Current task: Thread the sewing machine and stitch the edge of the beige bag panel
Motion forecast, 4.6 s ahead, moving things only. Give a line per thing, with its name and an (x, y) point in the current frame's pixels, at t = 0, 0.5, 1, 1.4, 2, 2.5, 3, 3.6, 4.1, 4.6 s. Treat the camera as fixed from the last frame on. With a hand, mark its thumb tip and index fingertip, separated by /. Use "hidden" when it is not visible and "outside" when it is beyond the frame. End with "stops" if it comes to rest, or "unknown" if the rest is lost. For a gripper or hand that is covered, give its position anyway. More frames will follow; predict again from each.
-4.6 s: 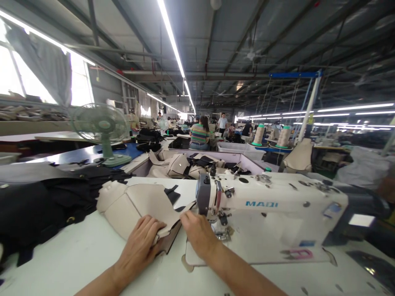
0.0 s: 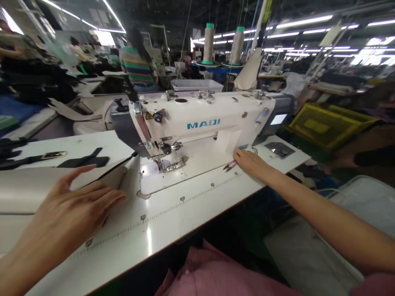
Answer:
beige bag panel: (34, 201) outside outside outside outside outside outside outside outside outside
pink thread snips: (231, 165) (229, 177) (211, 194) (192, 173) (160, 174) (164, 166) (130, 208) (136, 203) (148, 208) (86, 226)
left hand: (112, 198)/(125, 197) (117, 195)/(125, 196) (118, 194)/(123, 197) (119, 195)/(124, 196) (121, 197)/(123, 195) (117, 197)/(122, 196) (96, 207)/(90, 177) (79, 202)/(74, 188) outside/(12, 205) outside
right hand: (241, 158)/(237, 160) (228, 167)/(224, 166) (217, 183)/(214, 186) (195, 183)/(196, 178) (161, 190)/(161, 187) (159, 178)/(164, 179) (125, 221)/(141, 210) (136, 211)/(141, 228) (142, 213)/(160, 231) (88, 217)/(74, 256)

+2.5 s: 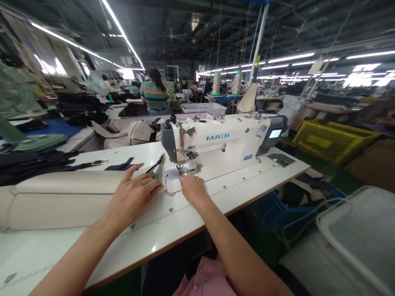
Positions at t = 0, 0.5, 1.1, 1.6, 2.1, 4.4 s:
beige bag panel: (74, 200) (77, 194) (70, 194) (73, 190) (63, 200) (91, 175)
pink thread snips: (183, 173) (161, 202) (173, 192) (178, 199) (135, 210) (235, 170)
left hand: (161, 186)/(161, 188) (151, 191)/(149, 170) (136, 189)/(133, 179) (88, 199)/(99, 188) (62, 222)/(85, 206) (135, 190)/(147, 182)
right hand: (181, 181)/(184, 182) (163, 207)/(170, 204) (181, 189)/(180, 206) (183, 193)/(190, 213) (140, 201)/(135, 224) unknown

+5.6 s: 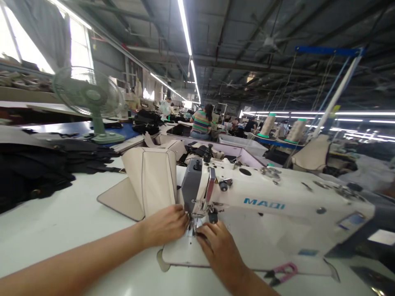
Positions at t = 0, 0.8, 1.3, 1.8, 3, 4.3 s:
beige bag panel: (151, 183) (138, 208) (143, 200) (132, 216) (140, 203) (160, 193)
left hand: (184, 228)/(184, 229) (172, 272)/(177, 274) (181, 252)/(177, 260) (170, 287)/outside (164, 263)/(172, 238) (179, 261)/(184, 262)
right hand: (200, 239)/(196, 237) (190, 259)/(176, 244) (186, 247)/(184, 242) (183, 273)/(174, 256) (190, 254)/(186, 250) (195, 244)/(188, 241)

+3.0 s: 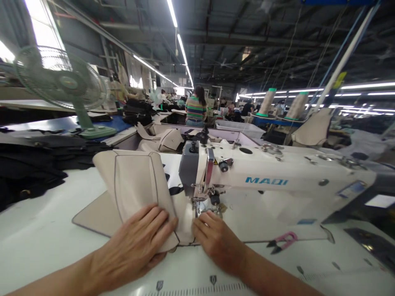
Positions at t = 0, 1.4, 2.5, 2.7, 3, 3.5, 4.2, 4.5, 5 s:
beige bag panel: (137, 191) (158, 180) (159, 176) (158, 176) (158, 177) (154, 175) (156, 173) (161, 176) (159, 175)
left hand: (170, 243)/(176, 220) (185, 240)/(190, 240) (189, 231)/(190, 233) (189, 232)/(192, 235) (189, 232)/(188, 235) (186, 224)/(184, 227) (189, 229)/(183, 237) (189, 237)/(190, 239) (190, 234)/(189, 237)
right hand: (195, 232)/(191, 229) (199, 223)/(192, 221) (200, 222)/(193, 225) (200, 222)/(193, 224) (201, 223)/(191, 221) (191, 235)/(197, 225) (195, 229)/(196, 236) (196, 232)/(194, 236) (196, 234)/(197, 239)

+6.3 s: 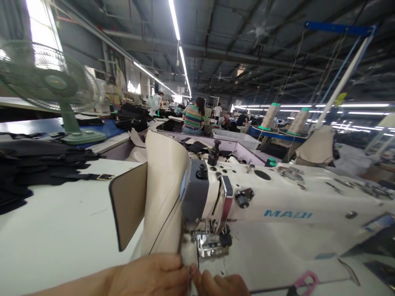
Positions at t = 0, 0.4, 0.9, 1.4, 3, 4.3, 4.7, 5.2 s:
beige bag panel: hidden hidden (163, 191) (161, 185) (101, 207) hidden outside hidden
pink thread snips: (305, 284) (305, 284) (305, 284) (305, 284) hidden hidden outside outside

